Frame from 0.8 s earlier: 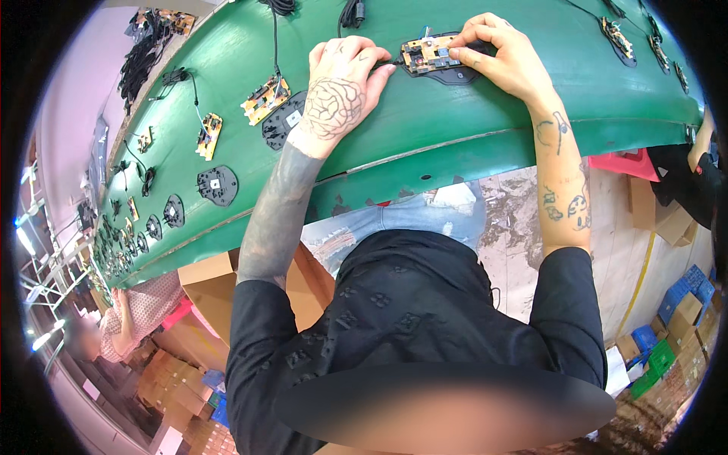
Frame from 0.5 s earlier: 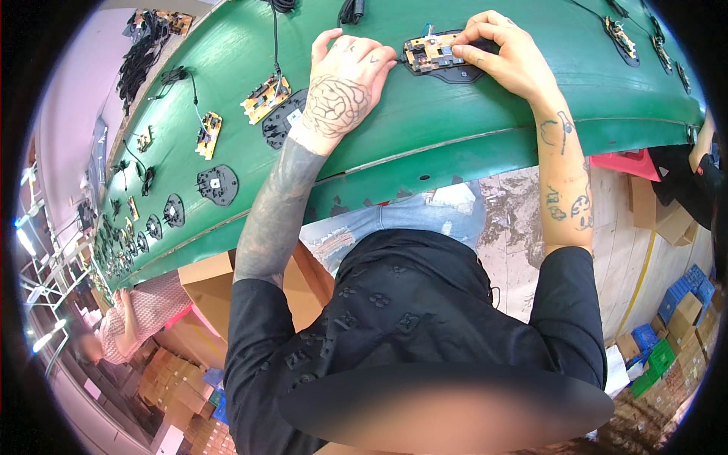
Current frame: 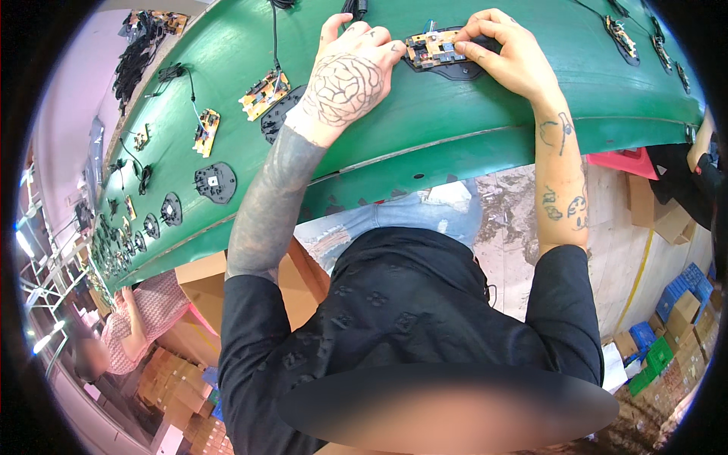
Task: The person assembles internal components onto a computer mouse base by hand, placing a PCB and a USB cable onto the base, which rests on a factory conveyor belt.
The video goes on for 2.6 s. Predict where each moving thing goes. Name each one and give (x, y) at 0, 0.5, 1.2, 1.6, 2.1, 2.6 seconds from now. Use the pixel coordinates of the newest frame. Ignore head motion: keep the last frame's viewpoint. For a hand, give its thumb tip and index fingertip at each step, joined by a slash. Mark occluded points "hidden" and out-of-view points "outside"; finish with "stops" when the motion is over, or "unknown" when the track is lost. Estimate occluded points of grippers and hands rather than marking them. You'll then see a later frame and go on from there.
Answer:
black mouse base with circuit board and cable: (446, 53) (426, 41) (440, 22) (449, 10) stops
orange circuit board with USB cable: (264, 94) (264, 94) (276, 80) (289, 55) (280, 56) (278, 30)
left hand: (385, 57)/(398, 53) (410, 47)/(405, 43) (306, 108)/(268, 78) (311, 106)/(283, 81) (310, 113)/(297, 89) (307, 112)/(297, 89)
right hand: (461, 46)/(462, 37) (427, 60)/(421, 45) (394, 25)/(397, 8) (294, 27)/(295, 13) (320, 3)/outside (267, 53)/(289, 15)

